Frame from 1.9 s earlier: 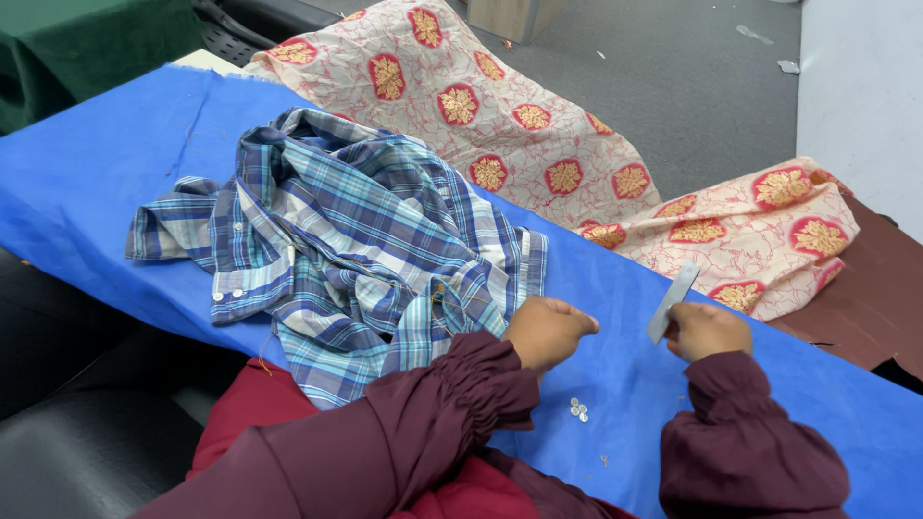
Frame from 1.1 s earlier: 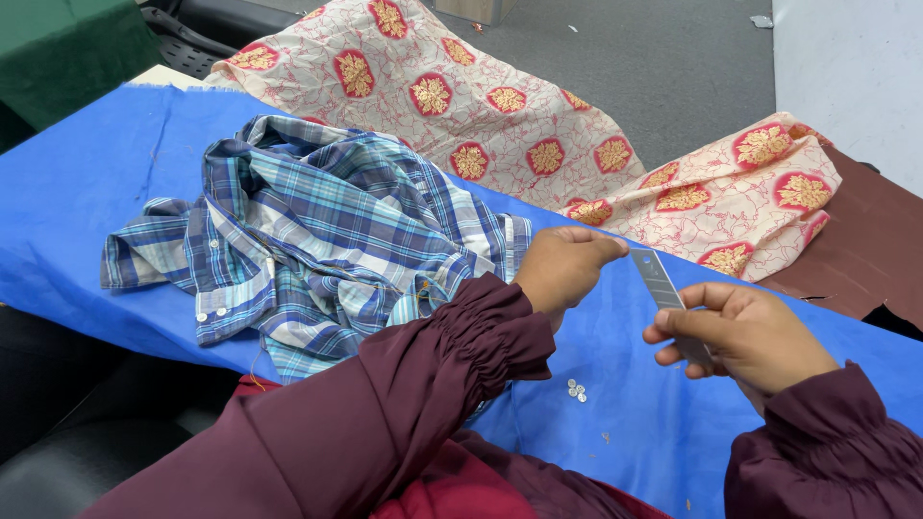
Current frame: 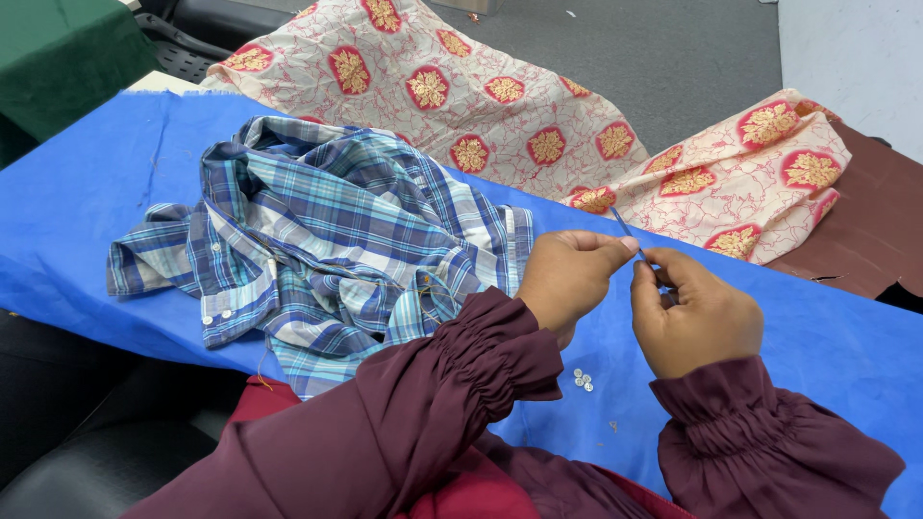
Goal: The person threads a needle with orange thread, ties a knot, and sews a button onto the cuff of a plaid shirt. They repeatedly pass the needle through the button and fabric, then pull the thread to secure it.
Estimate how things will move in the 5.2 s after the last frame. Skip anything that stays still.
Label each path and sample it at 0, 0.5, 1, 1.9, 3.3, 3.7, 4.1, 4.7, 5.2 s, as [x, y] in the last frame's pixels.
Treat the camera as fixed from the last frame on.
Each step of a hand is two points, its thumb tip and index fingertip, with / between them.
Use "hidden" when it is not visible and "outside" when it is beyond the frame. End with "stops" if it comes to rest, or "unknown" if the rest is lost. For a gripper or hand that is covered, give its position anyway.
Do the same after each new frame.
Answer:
metal cutter blade: [642, 254] [644, 279] [626, 266] [649, 258] [702, 336] [707, 352] [693, 319] [637, 381] [632, 392]
left hand: [635, 243]/[632, 255] [619, 241]/[611, 257] [606, 241]/[592, 259] [617, 240]/[627, 256] [656, 322]/[653, 319] [659, 339]/[653, 333] [644, 248]/[641, 251] [587, 170]/[609, 189] [589, 139]/[637, 166]
right hand: [640, 265]/[645, 253] [623, 277]/[629, 253] [653, 258]/[624, 254] [657, 241]/[629, 250] [675, 319]/[622, 304] [678, 343]/[663, 343] [686, 314]/[675, 331] [632, 374]/[650, 385] [674, 341]/[712, 358]

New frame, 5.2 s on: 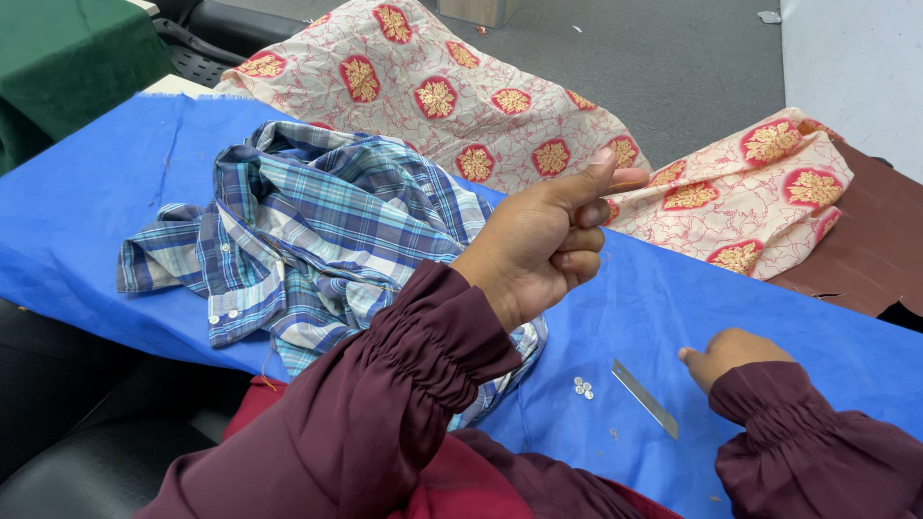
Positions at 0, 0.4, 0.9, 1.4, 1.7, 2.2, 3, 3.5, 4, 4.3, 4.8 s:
orange thread: hidden hidden hidden [635, 275] [627, 279] [615, 285] [616, 276] stops
sewing needle: hidden hidden hidden hidden [607, 199] [631, 214] [637, 214] [640, 214] hidden hidden hidden
left hand: [601, 151]/[646, 178] [603, 123]/[659, 166] [644, 163]/[678, 206] [675, 184]/[673, 176] [648, 206]/[649, 211] [650, 169]/[651, 206] [652, 189]/[656, 204] [642, 177]/[651, 205] [644, 182]/[650, 201] [645, 195]/[648, 204] [637, 193]/[645, 202]
right hand: [679, 352]/[716, 370] [687, 214]/[659, 210] [684, 193]/[663, 194] [665, 206]/[646, 207] [648, 228]/[634, 224] [650, 226]/[637, 225] [653, 220]/[645, 224] [654, 226]/[650, 227] [661, 216]/[654, 223] stops

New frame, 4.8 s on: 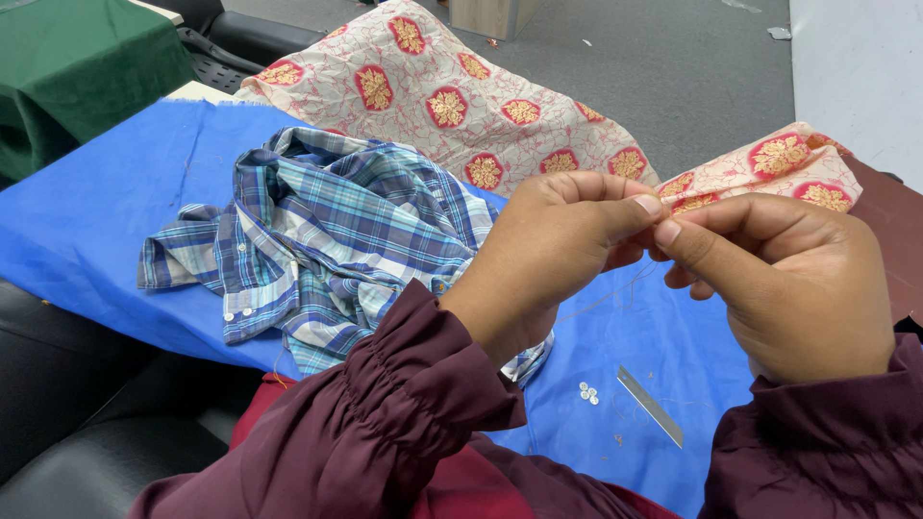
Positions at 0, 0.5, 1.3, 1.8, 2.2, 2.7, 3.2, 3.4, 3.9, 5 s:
orange thread: [632, 285] [629, 285] [626, 288] [624, 290] [618, 293] [604, 300] [620, 304] [614, 290] [426, 205] [648, 373]
sewing needle: hidden hidden hidden hidden hidden hidden hidden hidden [650, 404] [784, 346]
left hand: [651, 205]/[658, 215] [649, 203]/[656, 213] [658, 218]/[665, 233] [656, 220]/[650, 229] [611, 181]/[624, 195] [453, 106]/[470, 107] [427, 76]/[452, 83] [406, 71]/[430, 78] [299, 142]/[296, 140] [360, 192]/[366, 192]
right hand: [674, 230]/[670, 231] [673, 214]/[659, 225] [671, 230]/[657, 234] [661, 239]/[654, 234] [680, 255]/[662, 259] [680, 303]/[672, 310] [738, 283]/[750, 298] [816, 267]/[813, 275] [759, 316]/[751, 325] [683, 341]/[706, 330]

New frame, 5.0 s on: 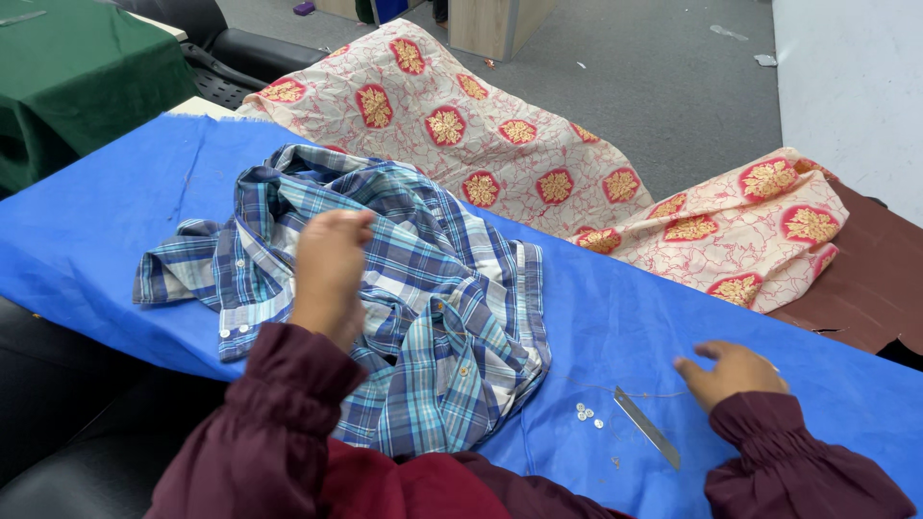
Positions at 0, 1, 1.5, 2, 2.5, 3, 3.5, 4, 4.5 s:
orange thread: [642, 395] [577, 405] [622, 361] [573, 403] [565, 397] [575, 399] [577, 395] [574, 395] [597, 329]
left hand: [360, 213]/[366, 213] [596, 274]/[603, 278] [591, 231]/[581, 177] [580, 317]/[599, 318] [568, 304]/[577, 314] [572, 323]/[576, 325] [562, 338]/[554, 340] [564, 329]/[562, 336] [597, 344]/[590, 340]
right hand: [676, 362]/[699, 351] [621, 284]/[609, 294] [699, 225]/[670, 239] [627, 315]/[621, 337] [597, 326]/[587, 330] [586, 340]/[582, 340] [586, 335]/[584, 331] [586, 333]/[585, 313] [613, 313]/[602, 310]

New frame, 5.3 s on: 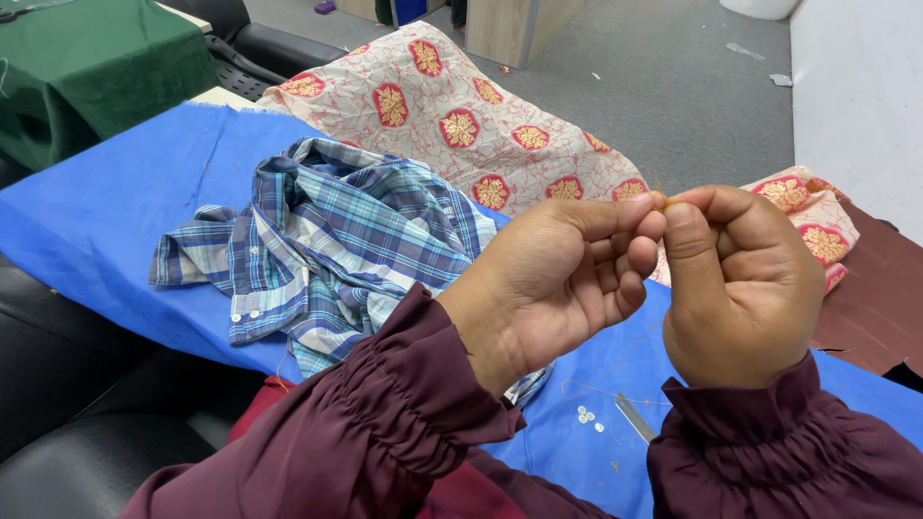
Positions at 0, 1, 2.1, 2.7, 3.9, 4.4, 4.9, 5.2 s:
orange thread: [659, 199] [679, 194] [653, 219] [650, 229] [548, 401] [550, 397] [502, 303] [564, 338]
left hand: [633, 201]/[653, 212] [657, 204]/[675, 208] [641, 234]/[635, 221] [624, 253]/[638, 186] [505, 358]/[493, 352] [464, 325]/[447, 335] [281, 221]/[289, 233] [222, 234]/[219, 250]
right hand: [681, 210]/[678, 205] [689, 215]/[681, 207] [673, 234]/[659, 229] [680, 240]/[658, 243] [586, 369]/[581, 369] [601, 365]/[596, 365] [668, 368]/[671, 375] [715, 370]/[723, 380]

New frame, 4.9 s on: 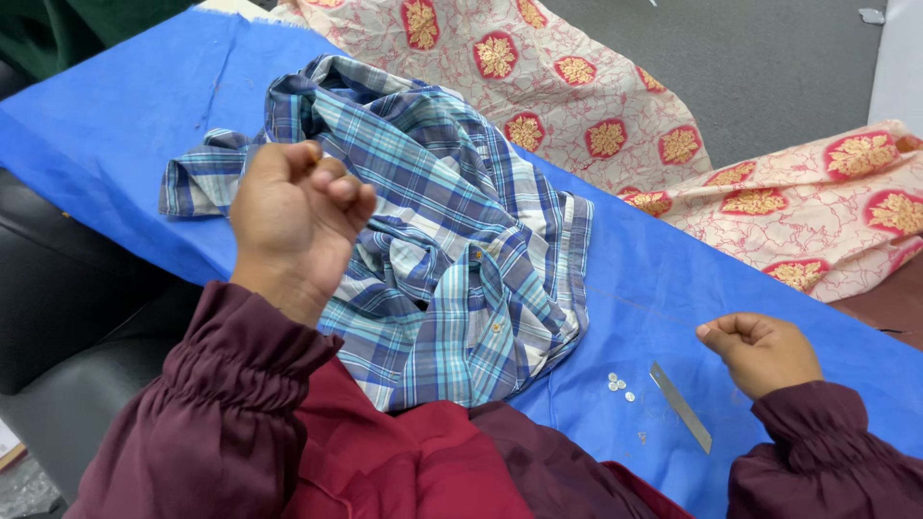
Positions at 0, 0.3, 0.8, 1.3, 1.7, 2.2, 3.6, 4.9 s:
blue plaid shirt: [404, 235] [404, 235] [404, 235] [404, 235] [398, 222] [371, 205] [496, 210] [443, 221]
orange thread: [534, 252] [597, 294] [597, 312] [616, 355] [576, 378] hidden hidden hidden
sewing needle: hidden hidden hidden [877, 384] hidden hidden hidden [853, 71]
left hand: [299, 145]/[308, 158] [235, 157]/[232, 174] [189, 165]/[191, 178] [371, 313]/[352, 314] [480, 283]/[449, 268] [517, 161]/[512, 160] [466, 108]/[499, 76] [515, 142]/[526, 154]
right hand: [701, 332]/[702, 339] [750, 338]/[756, 349] [796, 365]/[803, 380] [903, 329]/[907, 337] [635, 292]/[623, 293] [544, 240]/[540, 237] [806, 120]/[800, 109] [788, 66]/[775, 73]

